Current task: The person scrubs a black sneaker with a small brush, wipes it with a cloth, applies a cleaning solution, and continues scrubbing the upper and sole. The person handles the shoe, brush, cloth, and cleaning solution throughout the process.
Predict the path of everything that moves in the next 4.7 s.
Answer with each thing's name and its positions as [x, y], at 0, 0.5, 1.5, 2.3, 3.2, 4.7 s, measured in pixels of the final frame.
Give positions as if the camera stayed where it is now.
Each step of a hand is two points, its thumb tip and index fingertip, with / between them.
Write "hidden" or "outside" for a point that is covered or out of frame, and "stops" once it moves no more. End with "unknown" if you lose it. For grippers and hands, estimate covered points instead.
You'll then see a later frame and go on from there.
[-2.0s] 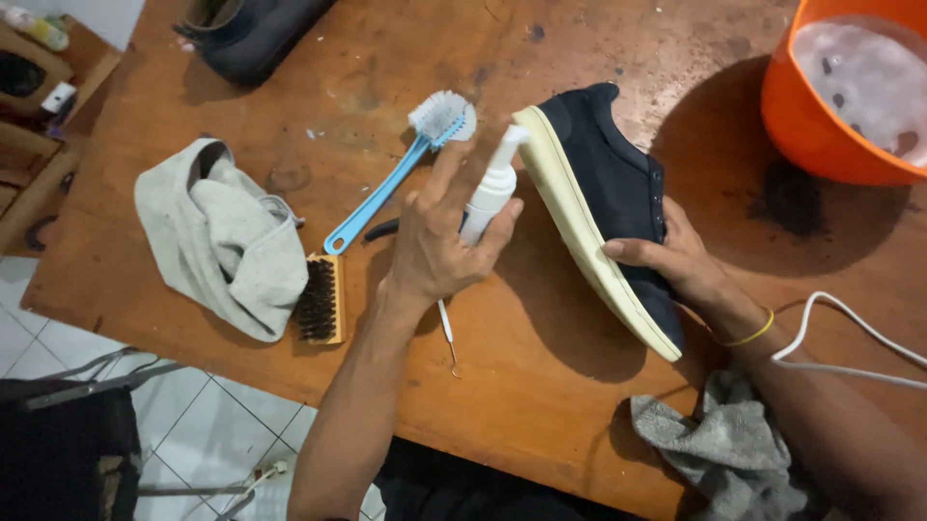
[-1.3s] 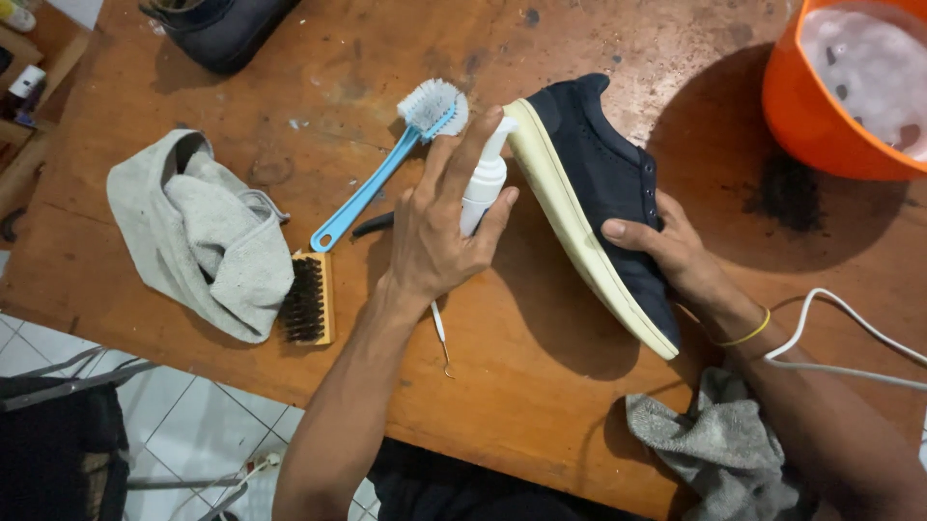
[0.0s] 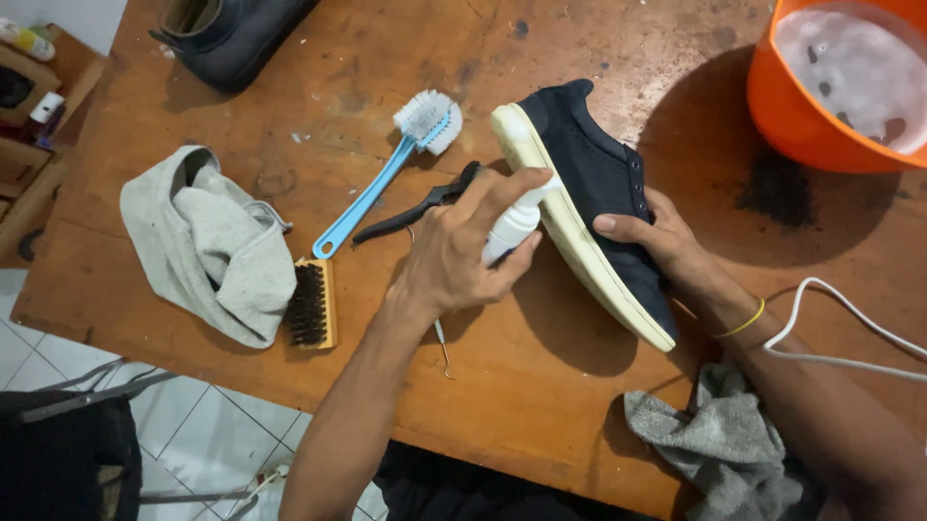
black sneaker with cream sole: [587, 203] [586, 201] [598, 199] [605, 199] [555, 144] [590, 198]
white foam cleaner pump bottle: [513, 226] [519, 229] [324, 136] [322, 147] stops
small black brush: [420, 210] [420, 210] [420, 210] [454, 193] outside [430, 102]
left hand: [537, 232]/[545, 173] [540, 235]/[554, 182] [346, 141]/[281, 111] [439, 227]/[442, 189] [870, 42]/[865, 64] [495, 105]/[488, 102]
right hand: [586, 211]/[603, 213] [584, 207]/[598, 202] [631, 201]/[597, 196] [611, 185]/[605, 210] [600, 182]/[590, 155] [595, 211]/[587, 196]

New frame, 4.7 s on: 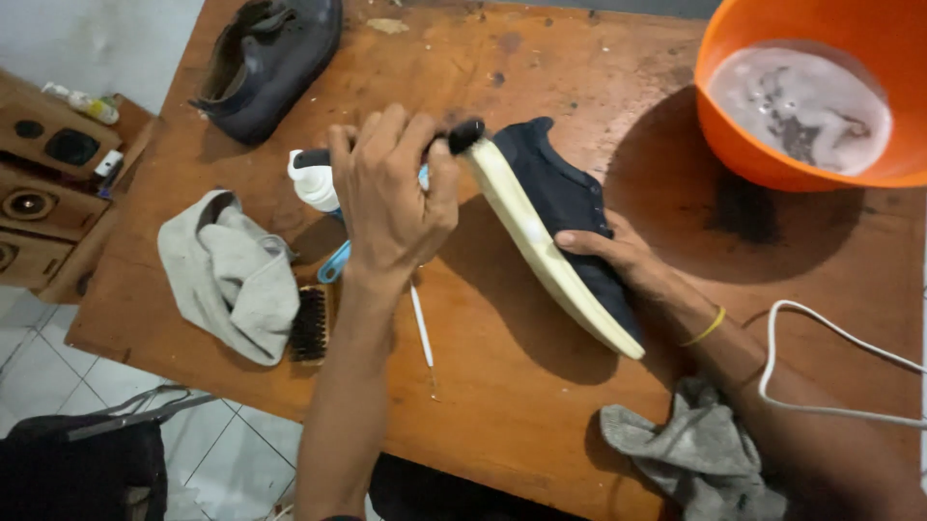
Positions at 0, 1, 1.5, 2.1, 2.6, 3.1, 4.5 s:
black sneaker with cream sole: [559, 224] [562, 242] [563, 250] [557, 250] [566, 256] [566, 250] [582, 256]
small black brush: [391, 148] [325, 185] [346, 186] [331, 176] [338, 185] [347, 191] [373, 189]
left hand: [446, 148]/[444, 146] [377, 141]/[380, 187] [405, 149]/[404, 183] [379, 141]/[384, 182] [378, 141]/[376, 188] [382, 154]/[388, 196] [404, 157]/[408, 201]
right hand: [560, 236]/[559, 223] [570, 295]/[565, 234] [569, 295]/[563, 239] [570, 300]/[558, 240] [585, 307]/[566, 226] [603, 315]/[567, 211] [626, 307]/[596, 216]

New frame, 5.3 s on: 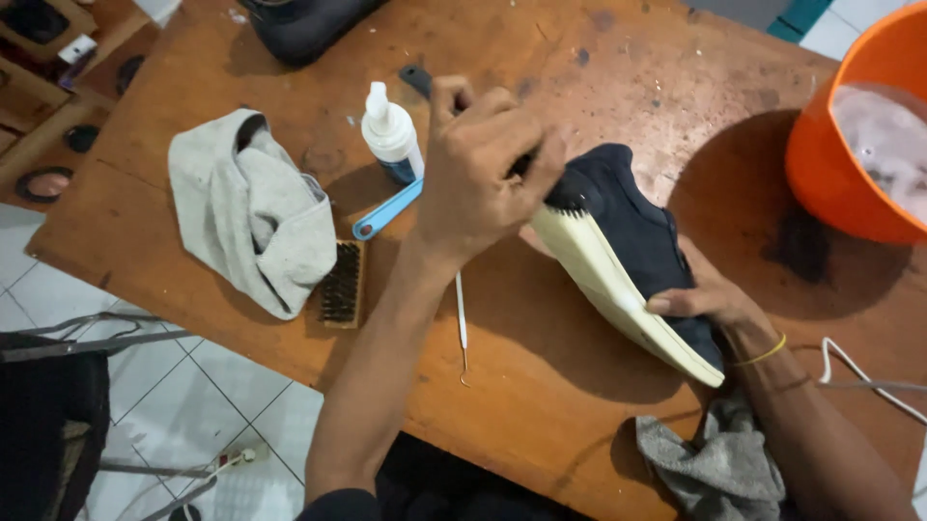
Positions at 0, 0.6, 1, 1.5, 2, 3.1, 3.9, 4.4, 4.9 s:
black sneaker with cream sole: [627, 258] [617, 247] [626, 250] [642, 246] [634, 242] [615, 244] [616, 249] [619, 240] [617, 249]
small black brush: [495, 142] [471, 121] [460, 147] [465, 153] [477, 143] [459, 120] [464, 146] [475, 142] [477, 126]
left hand: [562, 127]/[533, 165] [559, 119]/[548, 134] [536, 104]/[510, 146] [539, 106]/[520, 138] [558, 110]/[534, 138] [527, 74]/[514, 126] [531, 90]/[517, 142] [553, 106]/[536, 154] [552, 100]/[532, 142]
right hand: [650, 303]/[616, 236] [640, 289]/[620, 244] [653, 293]/[622, 221] [672, 277]/[642, 222] [671, 279]/[646, 233] [617, 277]/[623, 245] [614, 279]/[620, 233] [616, 268]/[617, 225] [617, 267]/[619, 234]

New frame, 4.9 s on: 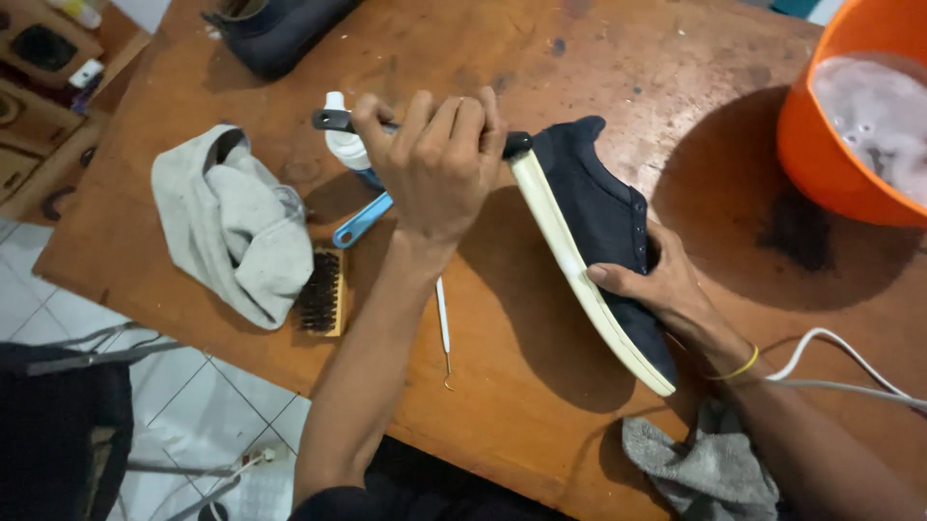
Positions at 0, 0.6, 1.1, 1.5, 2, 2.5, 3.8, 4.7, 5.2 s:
black sneaker with cream sole: [594, 243] [596, 237] [592, 238] [602, 240] [597, 234] [594, 234] [594, 225] stops
small black brush: [422, 132] [448, 161] [424, 138] [451, 164] [452, 169] [457, 175] [457, 144] [457, 151] [460, 159]
left hand: [496, 98]/[482, 143] [515, 117]/[500, 149] [499, 108]/[489, 135] [507, 116]/[502, 133] [526, 130]/[511, 169] [531, 145]/[515, 182] [528, 98]/[509, 141] [548, 133]/[524, 156] [548, 146]/[523, 166]
right hand: [592, 263]/[598, 227] [594, 256]/[601, 221] [592, 259]/[612, 261] [599, 261]/[627, 266] [602, 255]/[621, 261] [605, 249]/[613, 254] [599, 244]/[603, 238] [596, 243]/[593, 240] [595, 242]/[592, 240]

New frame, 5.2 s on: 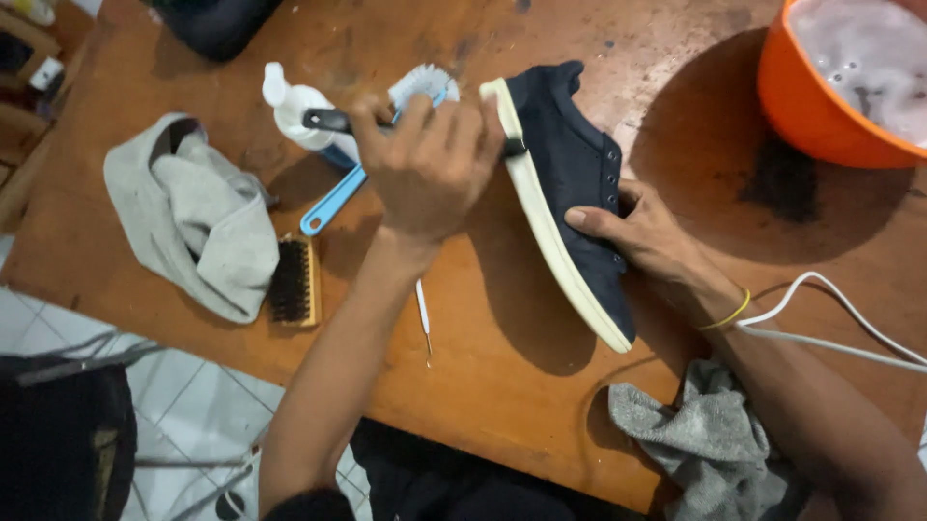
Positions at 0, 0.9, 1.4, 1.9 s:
small black brush: [414, 133] [454, 190] [470, 198] [480, 201]
left hand: [506, 113]/[483, 137] [525, 166]/[496, 197] [550, 185]/[528, 198] [561, 183]/[573, 174]
right hand: [572, 214]/[571, 212] [580, 212]/[580, 204] stops

